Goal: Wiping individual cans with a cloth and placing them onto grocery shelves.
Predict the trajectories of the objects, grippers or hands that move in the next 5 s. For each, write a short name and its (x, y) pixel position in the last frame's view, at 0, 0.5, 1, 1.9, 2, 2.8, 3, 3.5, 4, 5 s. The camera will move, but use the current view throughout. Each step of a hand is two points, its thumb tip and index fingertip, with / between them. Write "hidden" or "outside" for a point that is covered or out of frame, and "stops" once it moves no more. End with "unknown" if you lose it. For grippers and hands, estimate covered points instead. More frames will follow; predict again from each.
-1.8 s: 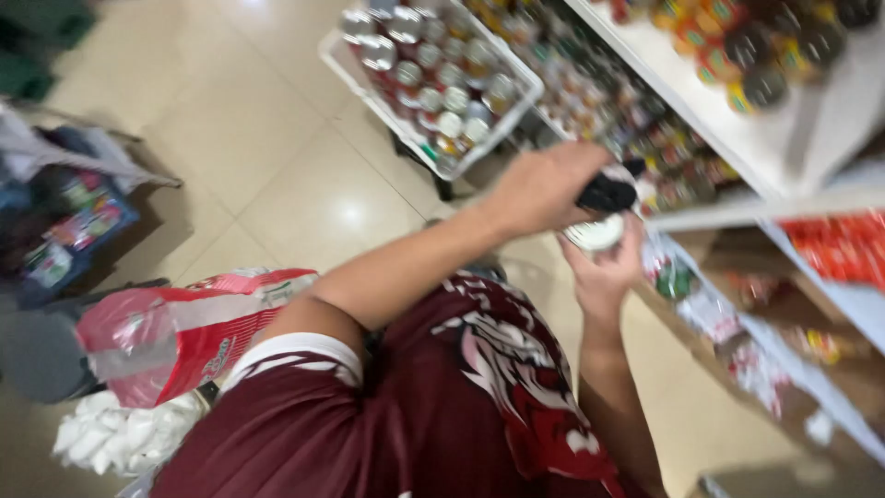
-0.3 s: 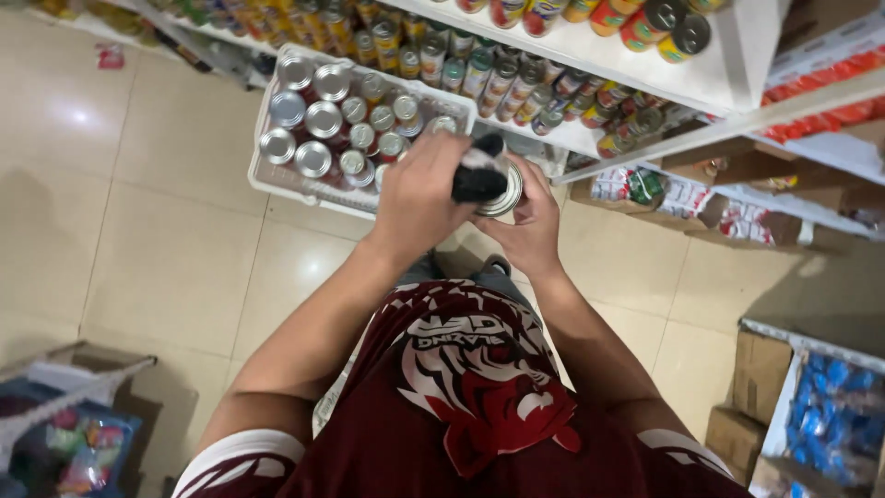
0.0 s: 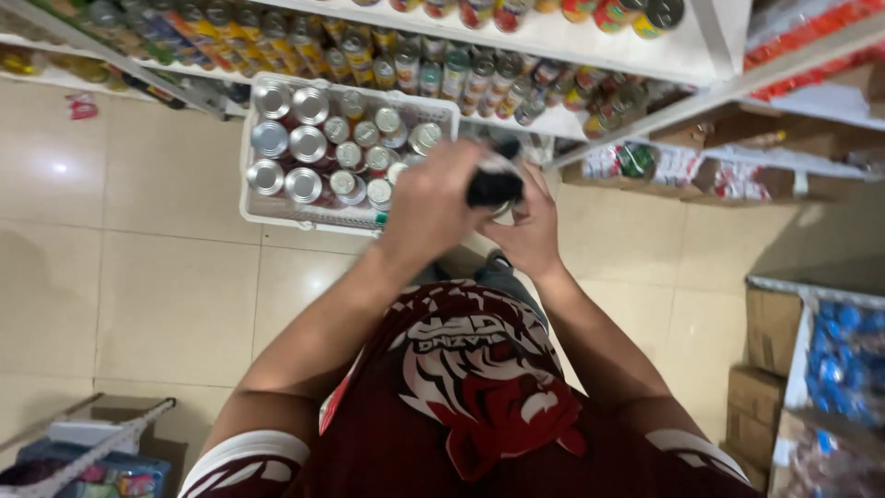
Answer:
beige cloth with black trim: (495, 176) (472, 169) (480, 197) (433, 136) (432, 141) (482, 178) (492, 186) (485, 210) (454, 148) (459, 170)
short yellow can: (503, 202) (493, 190) (491, 171) (490, 167) (490, 161) (503, 139) (504, 140) (532, 136) (508, 176) (520, 149)
left hand: (493, 211)/(487, 152) (488, 185)/(466, 145) (489, 197)/(481, 167) (471, 135)/(433, 118) (460, 140)/(426, 130) (481, 168)/(474, 151) (496, 175)/(487, 150) (523, 184)/(495, 168) (489, 151)/(433, 116) (509, 174)/(450, 140)
right hand: (465, 211)/(492, 161) (456, 212)/(488, 150) (456, 200)/(491, 146) (503, 180)/(492, 148) (515, 171)/(487, 154) (540, 143)/(470, 141) (542, 148)/(479, 142) (550, 168)/(514, 111) (505, 216)/(500, 128) (533, 171)/(532, 143)

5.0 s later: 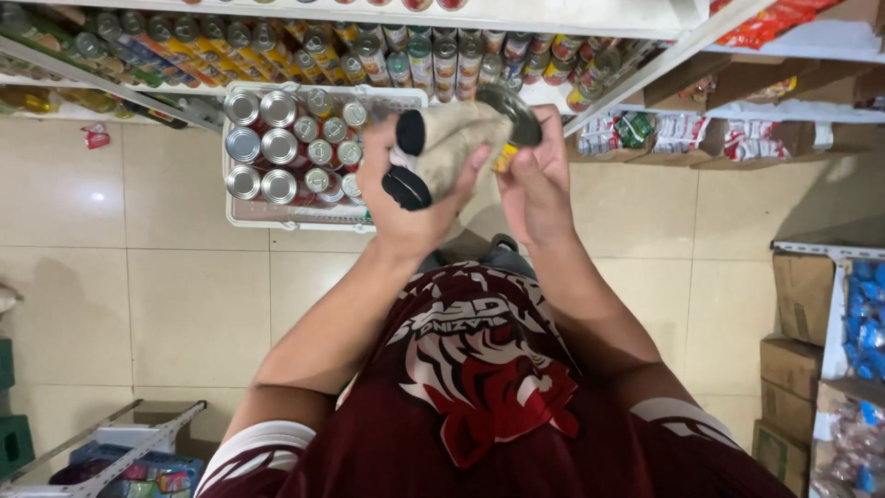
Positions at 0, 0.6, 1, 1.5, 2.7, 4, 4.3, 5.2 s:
beige cloth with black trim: (442, 149) (458, 179) (443, 151) (443, 114) (480, 113) (514, 157) (488, 109) (513, 133)
short yellow can: (509, 125) (500, 120) (523, 143) (516, 153) (535, 158) (553, 157) (542, 159) (552, 168)
left hand: (494, 150)/(430, 119) (472, 162)/(427, 145) (483, 141)/(440, 112) (481, 120)/(421, 97) (511, 127)/(458, 95) (536, 174)/(498, 134) (522, 125)/(472, 95) (526, 141)/(500, 110)
right hand: (523, 145)/(521, 117) (516, 152)/(524, 130) (550, 171)/(539, 127) (558, 178)/(521, 121) (535, 187)/(535, 105) (580, 133)/(547, 111) (571, 151)/(534, 122) (577, 140)/(557, 132)

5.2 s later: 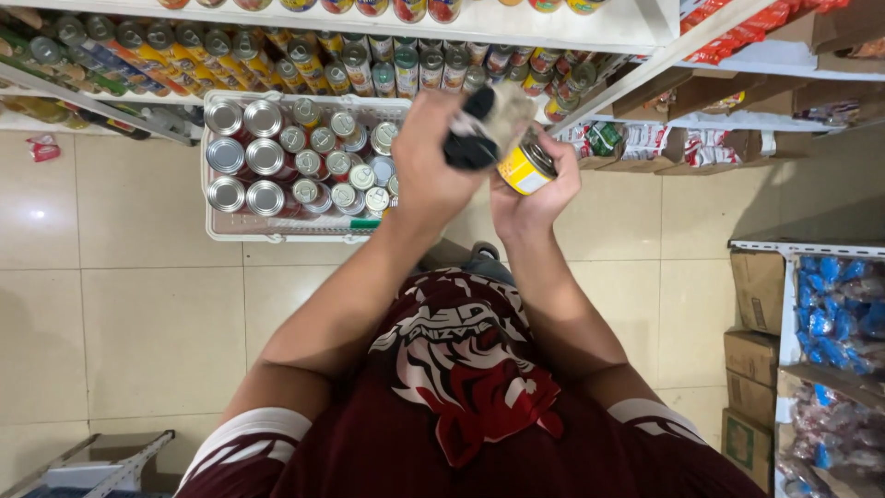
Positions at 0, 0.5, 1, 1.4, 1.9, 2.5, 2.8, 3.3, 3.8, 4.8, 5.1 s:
beige cloth with black trim: (488, 125) (481, 123) (502, 166) (473, 137) (429, 130) (501, 165) (450, 100) (455, 153) (521, 157) (503, 167) (492, 141)
short yellow can: (527, 163) (526, 165) (529, 155) (522, 158) (514, 132) (504, 121) (506, 143) (540, 131) (551, 145) (561, 152) (545, 122)
left hand: (500, 133)/(475, 100) (510, 133)/(467, 101) (513, 154)/(497, 138) (490, 138)/(463, 122) (467, 122)/(427, 107) (526, 169)/(489, 137) (484, 90)/(429, 81) (498, 163)/(452, 131) (515, 176)/(522, 128) (497, 137)/(525, 127) (477, 105)/(515, 98)
right hand: (551, 135)/(531, 128) (541, 138)/(517, 131) (572, 111)/(521, 113) (546, 130)/(526, 124) (570, 105)/(506, 109) (530, 140)/(495, 124) (520, 148)/(499, 132) (572, 103)/(542, 98) (600, 106)/(561, 115) (588, 92)/(544, 128) (555, 139)/(554, 92)

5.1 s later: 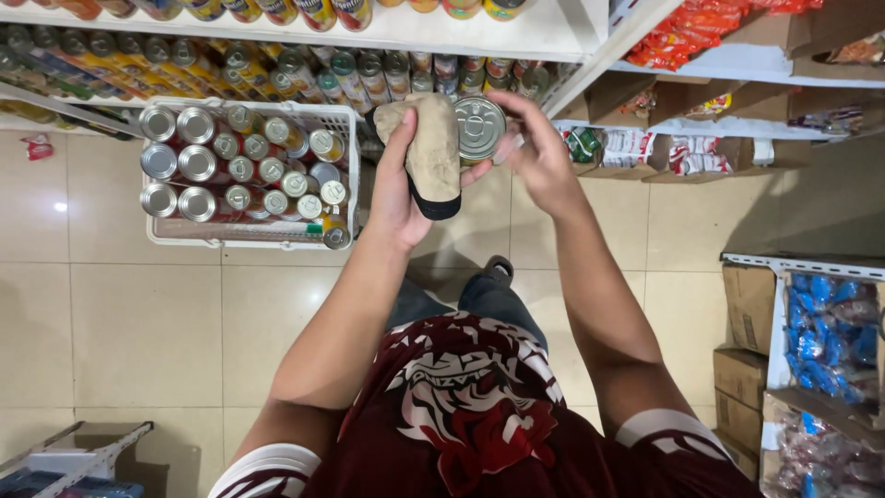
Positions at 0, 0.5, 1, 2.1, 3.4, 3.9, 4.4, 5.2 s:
beige cloth with black trim: (429, 149) (424, 147) (414, 223) (413, 226) (326, 245) (295, 241) (303, 241) (318, 226)
short yellow can: (477, 130) (504, 82) outside outside hidden hidden hidden hidden
tall yellow can: (333, 195) (333, 195) (333, 195) (333, 195) (333, 195) (333, 195) (359, 158) (403, 160)
left hand: (408, 114)/(453, 104) (400, 97)/(446, 93) (400, 189)/(438, 185) (405, 198)/(438, 205) (314, 227)/(346, 226) (269, 213)/(302, 213) (289, 211)/(313, 216) (311, 204)/(334, 204)
right hand: (493, 146)/(492, 97) (498, 116)/(530, 30) outside (510, 0)/outside (324, 244)/(336, 261) (393, 216)/(403, 183) (420, 199)/(434, 169) (450, 195)/(460, 164)

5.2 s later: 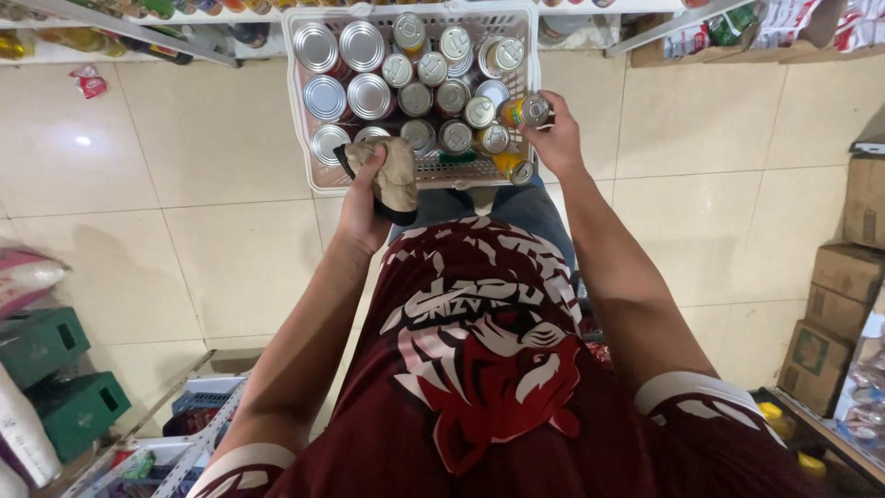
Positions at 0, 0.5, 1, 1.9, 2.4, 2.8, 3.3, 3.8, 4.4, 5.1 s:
beige cloth with black trim: (387, 174) (395, 175) (418, 156) (465, 57) (474, 58) (463, 71) (460, 59) (423, 82) (418, 68) (483, 87)
tall yellow can: (526, 111) (546, 107) (681, 51) (582, 154) (570, 139) (566, 125) (535, 139) (502, 151) (509, 144) (625, 139)
left hand: (379, 150)/(402, 148) (384, 150)/(406, 149) (418, 146)/(424, 138) (514, 48)/(468, 29) (518, 56)/(475, 53) (514, 70)/(470, 53) (500, 56)/(457, 44) (455, 80)/(424, 66) (455, 67)/(430, 57) (517, 81)/(493, 67)
right hand: (523, 130)/(537, 93) (524, 137)/(535, 98) (559, 102)/(569, 52) (561, 100)/(533, 83) (590, 75)/(545, 54) (585, 67)/(546, 40) (562, 85)/(529, 54) (520, 100)/(500, 77) (516, 110)/(504, 81) (596, 74)/(581, 36)

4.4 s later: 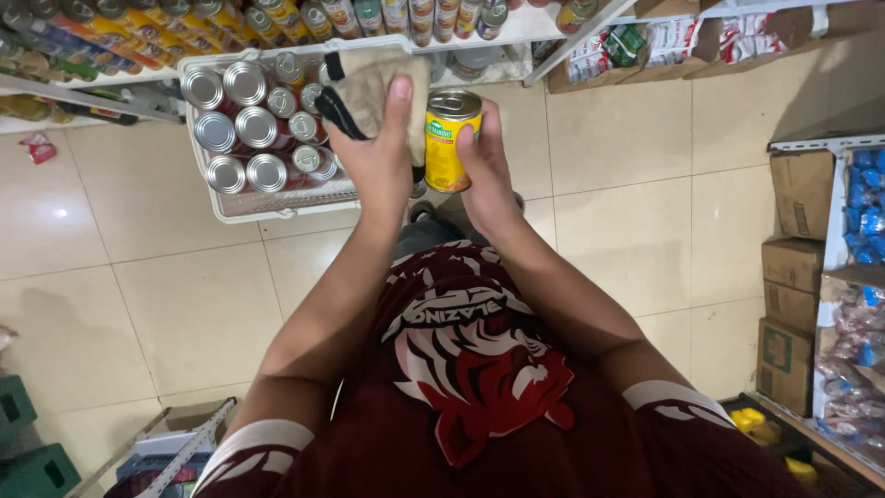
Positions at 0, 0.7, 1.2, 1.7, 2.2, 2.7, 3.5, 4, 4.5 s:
beige cloth with black trim: (371, 97) (434, 111) (433, 112) (432, 105) (411, 74) (405, 78) (453, 114) (471, 116) (475, 109)
tall yellow can: (451, 141) (516, 113) (517, 118) (509, 121) (491, 130) (487, 124) (505, 88) (508, 81) (513, 88)
left hand: (406, 94)/(382, 86) (465, 103)/(442, 91) (472, 102)/(433, 87) (472, 101)/(433, 88) (452, 66)/(417, 58) (447, 70)/(410, 62) (492, 104)/(440, 74) (500, 111)/(449, 87) (509, 103)/(460, 71)
right hand: (468, 130)/(454, 106) (537, 95)/(521, 62) (557, 98)/(514, 73) (526, 106)/(520, 66) (506, 115)/(486, 82) (524, 94)/(495, 56) (520, 74)/(513, 33) (528, 76)/(528, 35) (527, 78)/(536, 37)

